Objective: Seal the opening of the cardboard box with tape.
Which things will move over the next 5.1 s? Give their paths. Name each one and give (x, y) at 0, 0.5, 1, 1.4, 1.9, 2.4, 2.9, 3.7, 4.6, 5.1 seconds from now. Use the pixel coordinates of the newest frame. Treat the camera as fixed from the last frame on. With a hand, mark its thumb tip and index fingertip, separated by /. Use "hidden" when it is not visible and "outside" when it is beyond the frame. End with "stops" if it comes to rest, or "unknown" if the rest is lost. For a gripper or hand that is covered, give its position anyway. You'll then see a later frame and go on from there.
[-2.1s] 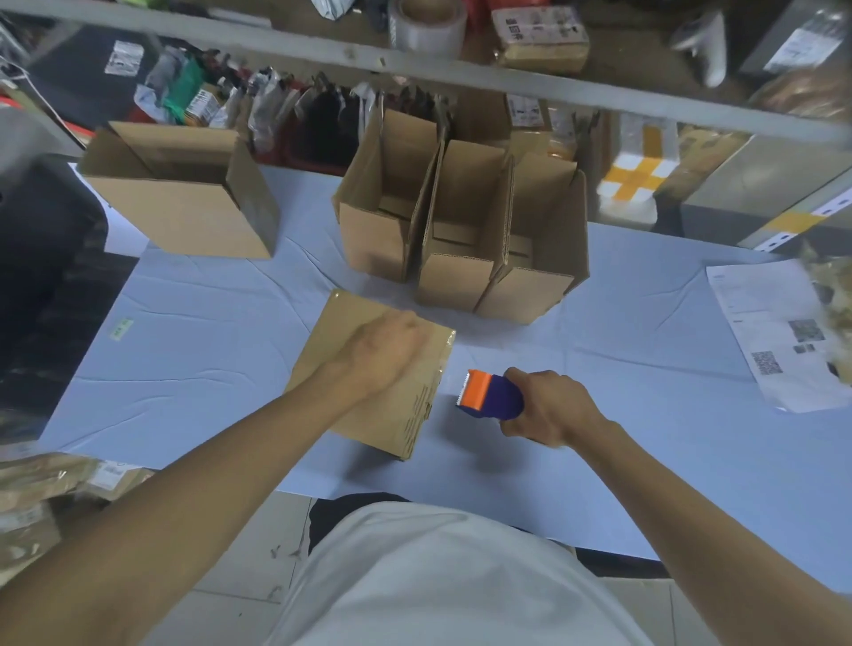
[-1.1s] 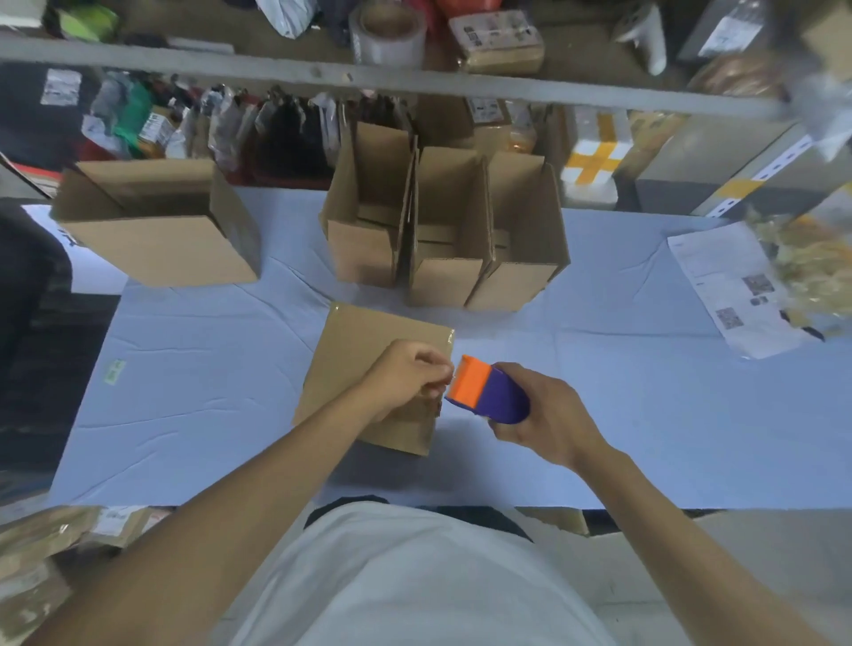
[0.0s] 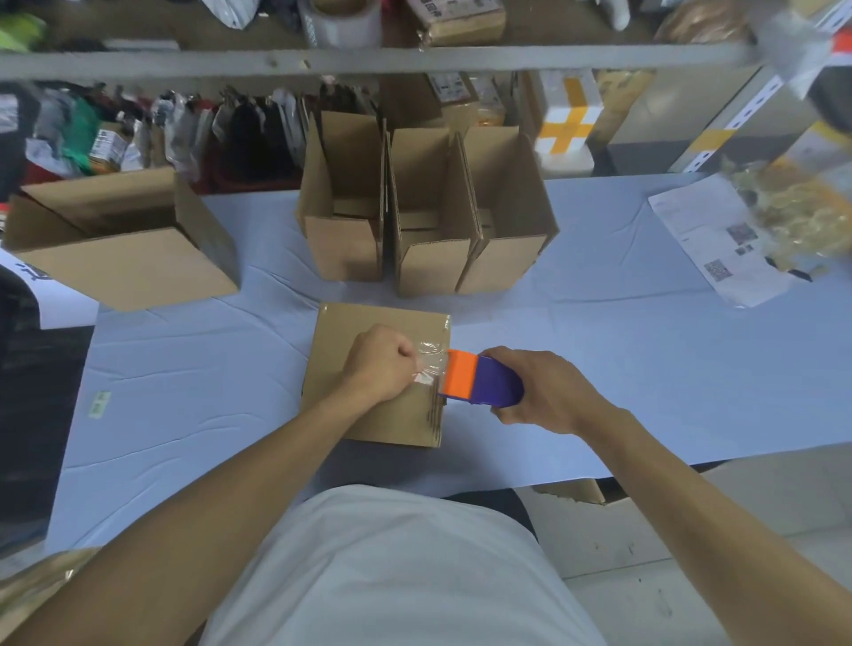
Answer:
small brown cardboard box: (378, 373) (378, 374) (378, 372) (377, 373) (374, 376) (377, 376) (378, 375) (378, 371) (359, 345) (387, 403)
orange and blue tape dispenser: (482, 378) (504, 384) (497, 406) (508, 385) (488, 390) (505, 398) (502, 401) (514, 378) (523, 364) (523, 364)
left hand: (416, 363)/(415, 373) (405, 367)/(404, 376) (425, 383)/(446, 377) (423, 356)/(440, 361) (440, 371)/(440, 379) (401, 379)/(399, 385) (409, 385)/(406, 385) (435, 404)/(431, 410) (406, 412)/(399, 395) (338, 375)/(347, 375)
right hand: (496, 411)/(484, 364) (520, 415)/(507, 374) (497, 423)/(496, 397) (516, 418)/(511, 378) (489, 424)/(486, 376) (511, 434)/(504, 385) (515, 436)/(504, 390) (494, 387)/(520, 366) (436, 367)/(425, 326) (389, 341)/(383, 336)

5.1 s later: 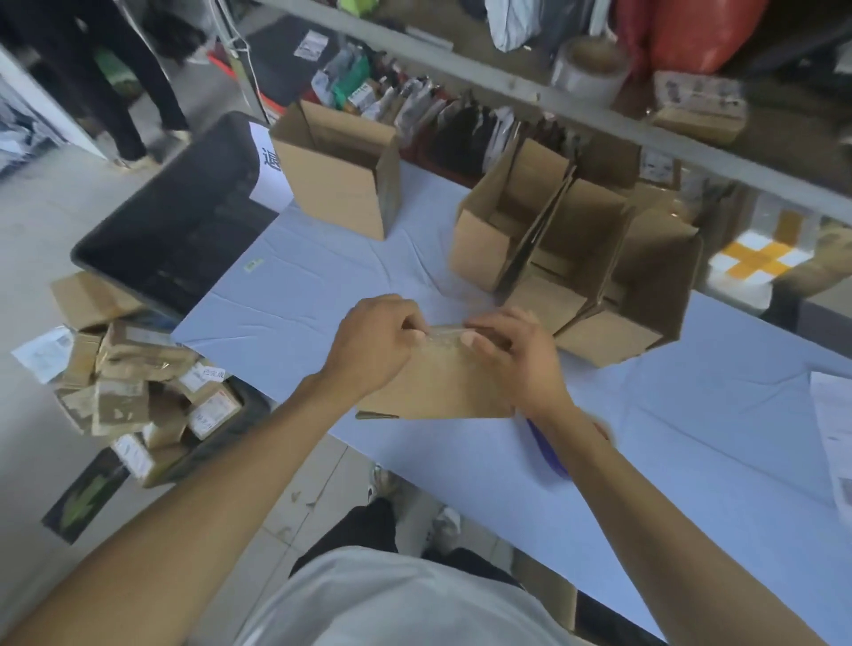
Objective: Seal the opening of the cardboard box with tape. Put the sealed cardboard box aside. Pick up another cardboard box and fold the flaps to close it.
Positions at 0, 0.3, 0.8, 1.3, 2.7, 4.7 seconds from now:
small brown cardboard box: (437, 377) (425, 394) (423, 387) (423, 387) (344, 282) (295, 216)
small brown cardboard box: (506, 217) (506, 217) (506, 217) (506, 217) (506, 217) (462, 231)
left hand: (415, 333)/(421, 337) (418, 345)/(422, 344) (409, 335)/(401, 336) (403, 334)/(399, 339) (279, 272)/(279, 260) (426, 254)/(432, 243)
right hand: (468, 332)/(465, 326) (442, 341)/(439, 340) (441, 333)/(437, 337) (435, 341)/(443, 331) (363, 303)/(377, 280) (468, 239)/(504, 273)

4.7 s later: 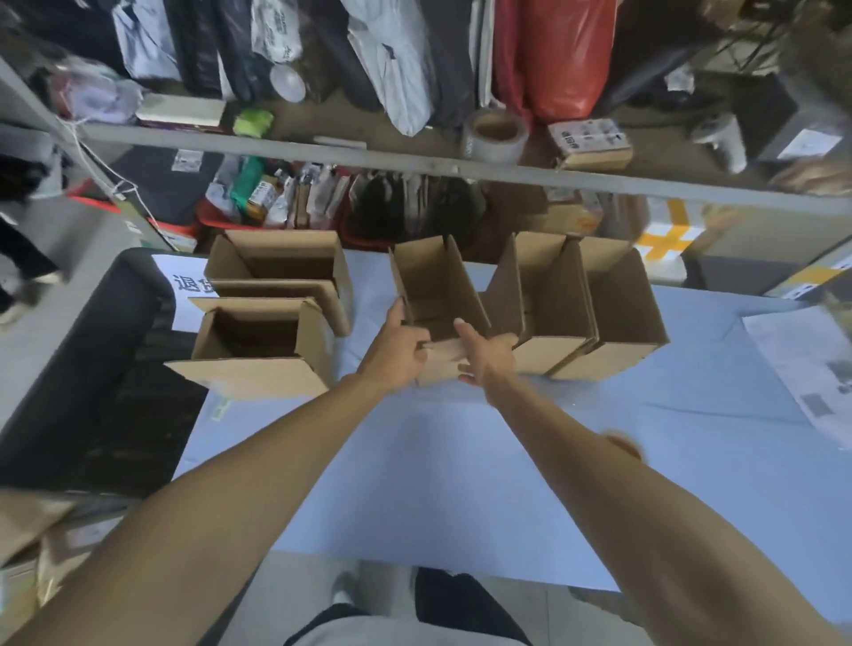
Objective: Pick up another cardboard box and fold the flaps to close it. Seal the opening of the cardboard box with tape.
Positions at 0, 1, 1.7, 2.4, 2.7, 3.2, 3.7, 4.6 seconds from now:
small brown cardboard box: (438, 306) (391, 445) (425, 456) (460, 468) (461, 474) (464, 474) (475, 449) (487, 464)
left hand: (423, 345)/(420, 330) (342, 418)/(339, 423) (397, 487)/(398, 411) (441, 404)/(444, 394) (444, 399)/(444, 403) (454, 397)/(449, 399) (473, 411)/(460, 377) (547, 426)/(552, 434)
right hand: (456, 318)/(492, 333) (452, 466)/(436, 463) (476, 487)/(484, 450) (494, 408)/(482, 402) (471, 405)/(466, 403) (482, 401)/(475, 402) (520, 400)/(515, 408) (642, 448)/(616, 415)

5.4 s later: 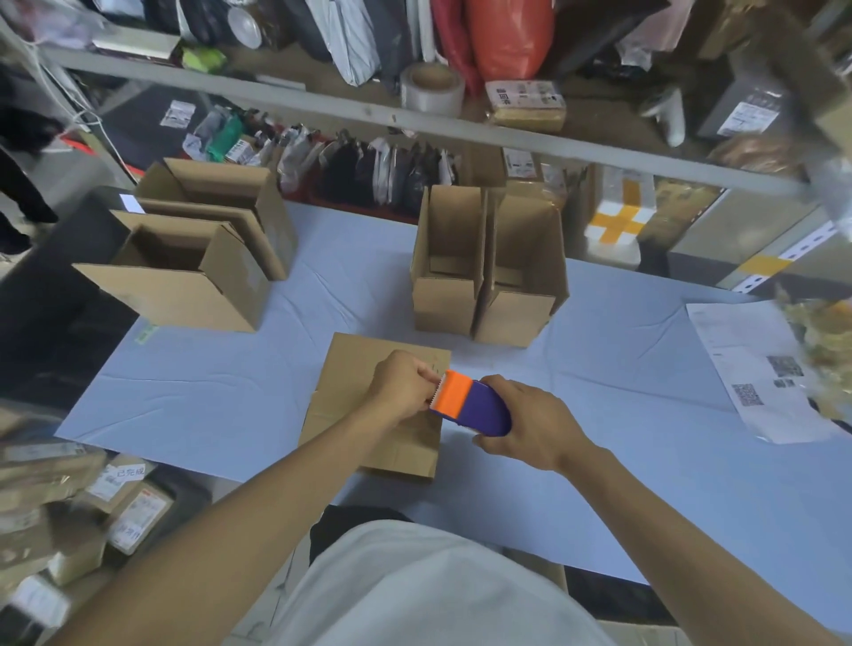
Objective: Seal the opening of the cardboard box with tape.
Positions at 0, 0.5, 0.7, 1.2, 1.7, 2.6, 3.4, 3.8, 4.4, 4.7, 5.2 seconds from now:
orange and blue tape dispenser: (473, 404) (510, 398) (508, 393) (499, 399) (505, 411) (491, 414) (503, 421) (486, 425) (503, 416) (484, 424) (505, 437)
left hand: (430, 388)/(437, 385) (400, 382)/(405, 386) (406, 374)/(406, 387) (414, 373)/(404, 365) (452, 404)/(436, 383) (442, 402)/(444, 402) (406, 404)/(405, 407) (444, 410)/(443, 416) (417, 403)/(438, 406) (440, 399)/(443, 404) (381, 409)/(394, 413)
right hand: (474, 438)/(478, 389) (516, 431)/(511, 389) (515, 428)/(510, 388) (510, 430)/(504, 395) (509, 435)/(512, 411) (491, 449)/(488, 399) (515, 452)/(509, 413) (500, 455)/(499, 428) (507, 444)/(506, 407) (484, 454)/(481, 404) (512, 462)/(511, 421)

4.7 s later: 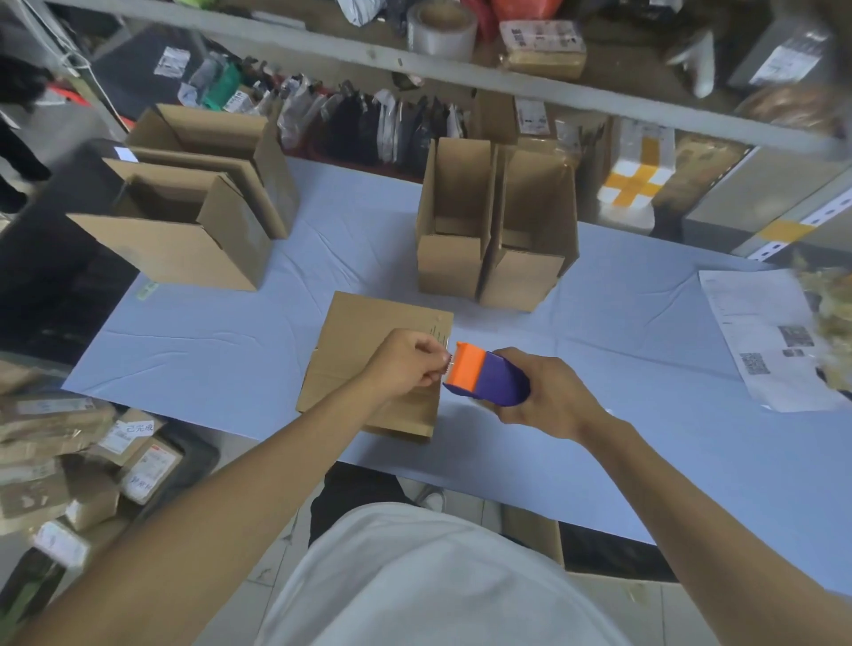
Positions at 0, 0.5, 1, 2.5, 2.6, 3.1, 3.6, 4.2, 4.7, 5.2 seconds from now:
small brown cardboard box: (377, 364) (380, 366) (381, 365) (372, 327) (372, 329) (381, 343) (391, 363) (393, 357) (394, 353) (396, 350)
orange and blue tape dispenser: (487, 377) (505, 391) (495, 387) stops
left hand: (442, 358)/(445, 363) (383, 367)/(395, 371) (405, 368)/(388, 367) (395, 385)/(388, 362) (391, 383)/(379, 368) (377, 355)/(376, 357) (389, 317)/(377, 325) (394, 309)/(390, 313) (372, 308)/(367, 316) (416, 397)/(401, 301)
right hand: (485, 412)/(484, 364) (513, 421)/(514, 381) (512, 425)/(508, 390) (442, 365)/(427, 327) (439, 369)/(426, 333) (412, 354)/(407, 334) (401, 322)/(399, 313) (413, 307)/(407, 304) (414, 306)/(408, 302) (413, 302)/(411, 293)

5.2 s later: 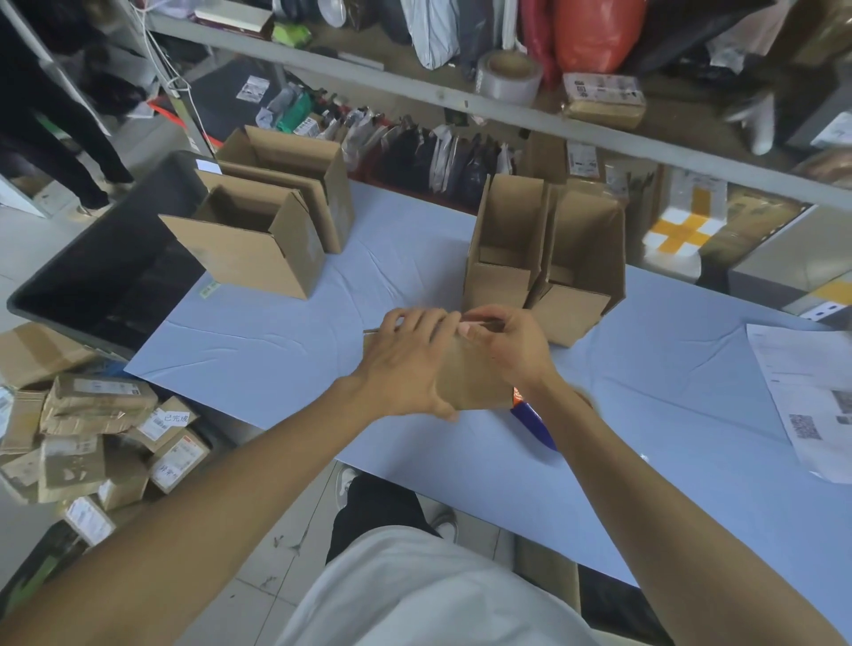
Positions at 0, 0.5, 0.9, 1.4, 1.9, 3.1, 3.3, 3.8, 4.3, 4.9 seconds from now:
small brown cardboard box: (439, 369) (437, 359) (421, 350) (414, 408) (412, 398) (431, 426) (426, 424) (420, 416) (407, 344) (405, 356)
orange and blue tape dispenser: (543, 417) (543, 417) (543, 417) (543, 417) (543, 399) (554, 401) (554, 401) (554, 401) (545, 395) (524, 371)
left hand: (454, 417)/(448, 323) (448, 369)/(435, 290) (410, 331)/(470, 290) (400, 383)/(417, 327) (468, 402)/(471, 353) (435, 352)/(440, 350) (433, 354)/(435, 353) (435, 345)/(436, 339) (460, 385)/(456, 326) (484, 337)/(485, 348)
right hand: (460, 324)/(459, 316) (498, 349)/(490, 334) (480, 366)/(480, 330) (466, 384)/(483, 372) (530, 430)/(545, 399) (499, 370)/(500, 364) (450, 367)/(453, 362) (468, 365)/(467, 368) (522, 421)/(549, 396) (523, 369)/(529, 352)

